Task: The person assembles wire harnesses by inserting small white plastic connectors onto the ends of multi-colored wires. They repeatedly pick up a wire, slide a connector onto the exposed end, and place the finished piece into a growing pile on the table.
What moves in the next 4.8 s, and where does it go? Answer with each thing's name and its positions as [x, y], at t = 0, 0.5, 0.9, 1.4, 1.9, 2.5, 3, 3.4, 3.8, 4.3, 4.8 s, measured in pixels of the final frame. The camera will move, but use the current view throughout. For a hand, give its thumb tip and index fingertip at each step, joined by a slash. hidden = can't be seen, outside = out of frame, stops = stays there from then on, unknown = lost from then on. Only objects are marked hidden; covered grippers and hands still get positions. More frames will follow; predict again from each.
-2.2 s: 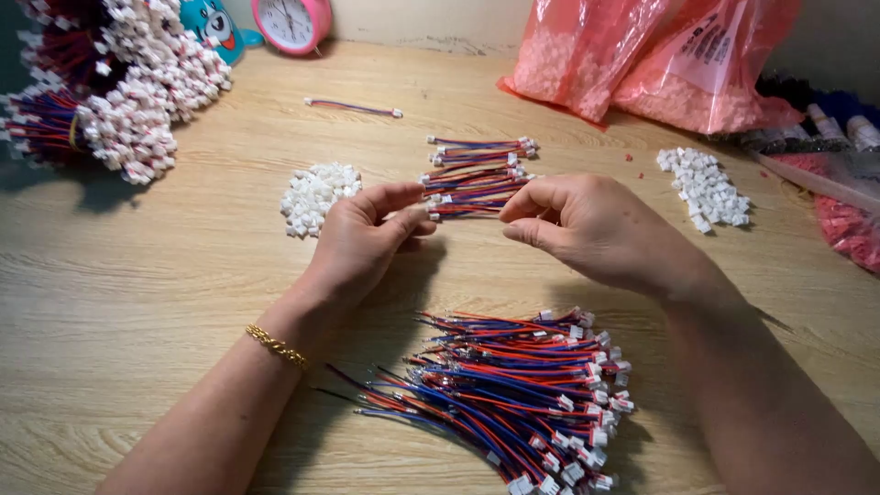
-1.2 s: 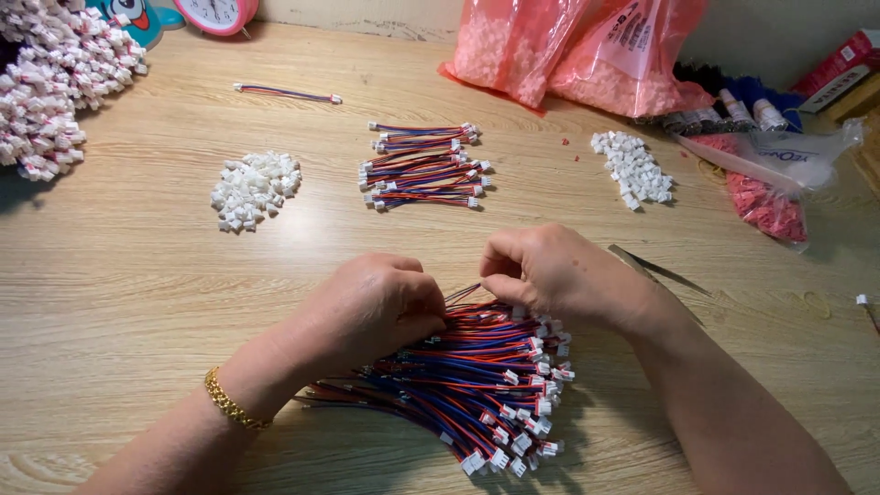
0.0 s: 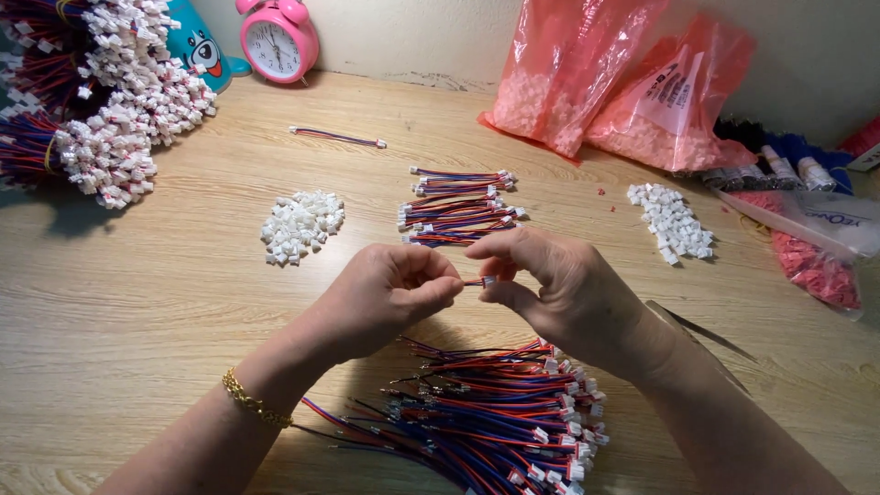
red and blue wire with white plug: [467, 283] [467, 270] [431, 270] [435, 260] [433, 258] [431, 255] [433, 251] [434, 254] [435, 263] [431, 261] [432, 255]
left hand: [456, 286]/[455, 301] [416, 272]/[416, 275] [418, 273]/[419, 276] [416, 260]/[416, 268] [417, 253]/[416, 263] [414, 253]/[418, 261] [417, 245]/[419, 239] [419, 251]/[418, 258] [423, 249]/[423, 259] [420, 256]/[423, 265] [421, 250]/[425, 258]
right hand: [478, 294]/[472, 257] [508, 291]/[503, 250] [439, 268]/[442, 279] [451, 260]/[454, 270] [451, 257]/[449, 267] [443, 256]/[435, 254] [449, 253]/[442, 251] [446, 258]/[441, 259] [445, 266]/[442, 270] stops

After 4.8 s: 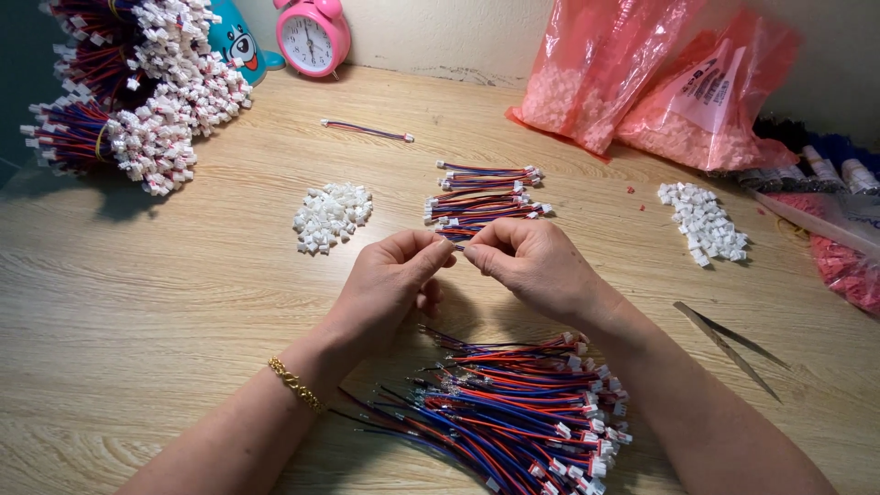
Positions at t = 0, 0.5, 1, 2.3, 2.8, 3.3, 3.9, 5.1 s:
red and blue wire with white plug: [459, 247] [461, 253] [462, 249] [468, 250] [464, 261] [464, 266] [467, 270] [463, 244]
small white plastic connector: hidden hidden hidden hidden [442, 258] [447, 265] [451, 269] [455, 242]
left hand: [448, 242]/[452, 251] [451, 243]/[452, 254] [402, 218]/[399, 206] [374, 259]/[373, 262] [435, 250]/[449, 250] [441, 251]/[452, 254] [444, 256]/[456, 259] [447, 237]/[454, 235]
right hand: [472, 254]/[468, 260] [472, 258]/[466, 261] [481, 251]/[479, 260] [486, 254]/[482, 262] [479, 263]/[479, 271] [475, 270]/[475, 280] [479, 270]/[477, 280] [470, 241]/[463, 246]

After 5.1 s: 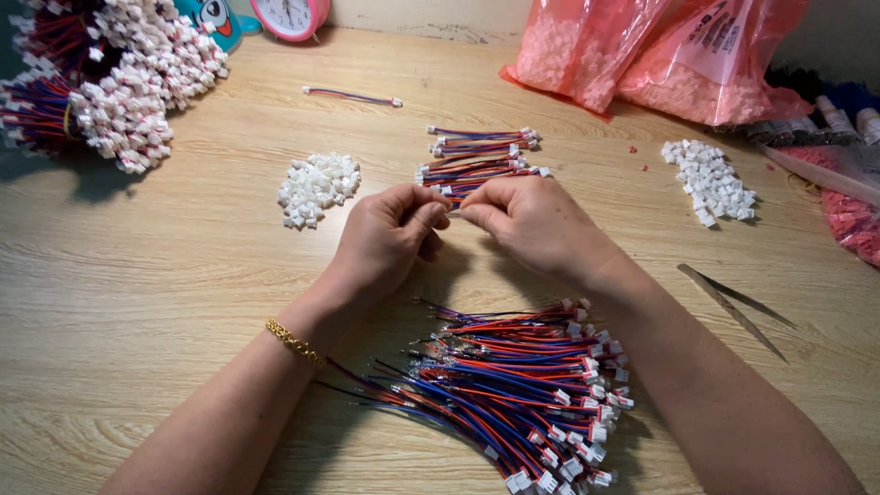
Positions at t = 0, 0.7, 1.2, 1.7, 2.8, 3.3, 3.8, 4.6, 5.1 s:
red and blue wire with white plug: [455, 210] [489, 217] [489, 217] [489, 217] [489, 217] [489, 217] [489, 217] hidden hidden
red and blue wire with white plug: hidden [521, 312] [535, 259] [500, 254] [495, 229] [456, 226] [463, 229] [457, 218] [460, 225]
left hand: [440, 205]/[449, 203] [474, 290]/[480, 289] [455, 244]/[467, 221] [503, 266]/[516, 250] [436, 231]/[438, 235] [440, 214]/[443, 214] [450, 227]/[451, 225] [437, 211]/[442, 208] [449, 223]/[452, 226]
right hand: [465, 208]/[457, 214] [552, 314]/[562, 309] [587, 244]/[585, 240] [515, 248]/[510, 236] [554, 211]/[550, 207] [469, 228]/[466, 237] [475, 231]/[474, 240] [472, 222]/[471, 224] [474, 228]/[467, 231]

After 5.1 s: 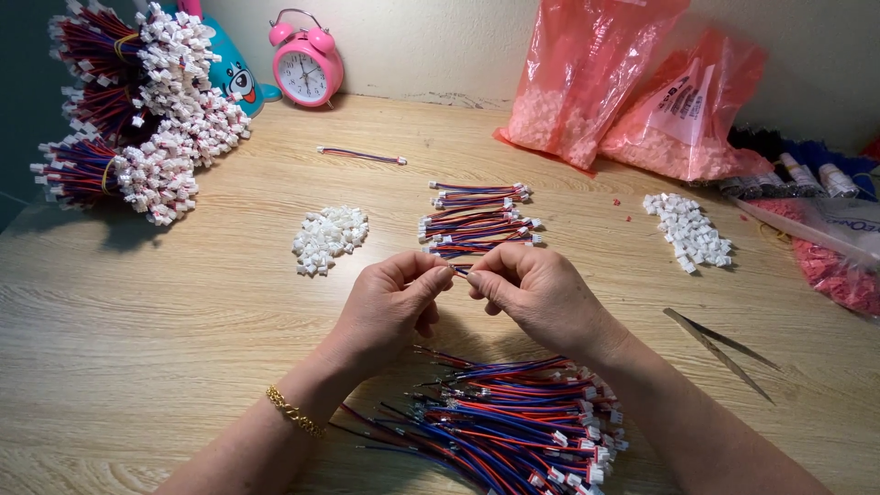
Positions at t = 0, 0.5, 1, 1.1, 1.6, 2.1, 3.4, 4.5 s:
red and blue wire with white plug: [461, 272] [462, 278] [457, 268] [456, 268] [462, 269] [462, 267] [445, 264] [441, 249]
left hand: [450, 271]/[452, 273] [448, 277]/[453, 281] [441, 267]/[448, 273] [442, 265]/[447, 273] [445, 266]/[450, 264] [444, 270]/[450, 258] [432, 261]/[436, 272] [427, 269]/[433, 235]
right hand: [473, 276]/[467, 279] [472, 279]/[464, 286] [471, 270]/[465, 274] [469, 271]/[464, 274] [479, 274]/[473, 278] [481, 272]/[476, 276] [456, 267]/[453, 273] [450, 243]/[444, 251]

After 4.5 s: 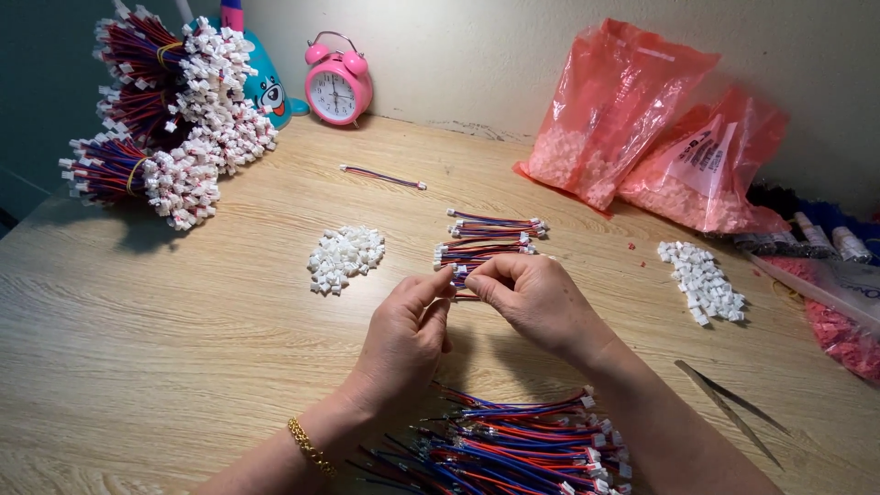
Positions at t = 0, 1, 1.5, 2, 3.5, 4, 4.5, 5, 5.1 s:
red and blue wire with white plug: [459, 282] [460, 299] stops
small white plastic connector: hidden [337, 287] [391, 291] [446, 295] stops
left hand: [444, 300]/[451, 266] [326, 296]/[332, 287] [394, 294]/[393, 292] [440, 303]/[441, 288] [444, 306]/[448, 293] [449, 302]/[452, 304] [450, 297]/[453, 296] stops
right hand: [470, 277]/[462, 284] [473, 300]/[467, 306] [474, 300]/[466, 305] [478, 303]/[476, 311] [475, 312]/[473, 317] [468, 305]/[467, 311] [470, 296]/[466, 298] stops

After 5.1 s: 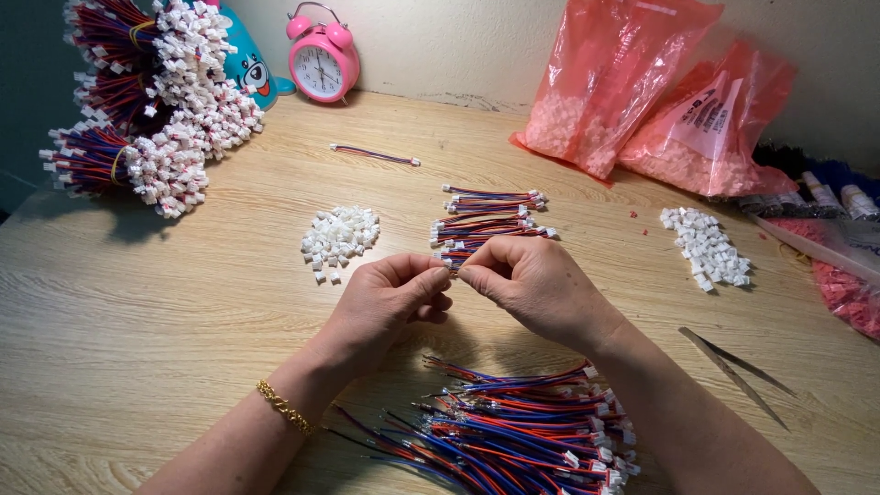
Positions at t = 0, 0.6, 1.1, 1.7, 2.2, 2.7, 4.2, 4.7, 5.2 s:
red and blue wire with white plug: [455, 274] [455, 272] [454, 274] [456, 272] [458, 272] [458, 274] [489, 284] stops
left hand: [450, 270]/[451, 272] [447, 269]/[447, 275] [446, 272]/[447, 274] [436, 261]/[444, 260] [437, 266]/[448, 261] [439, 270]/[449, 261] [507, 365]/[499, 348] [506, 379]/[491, 380] [500, 363]/[487, 380]

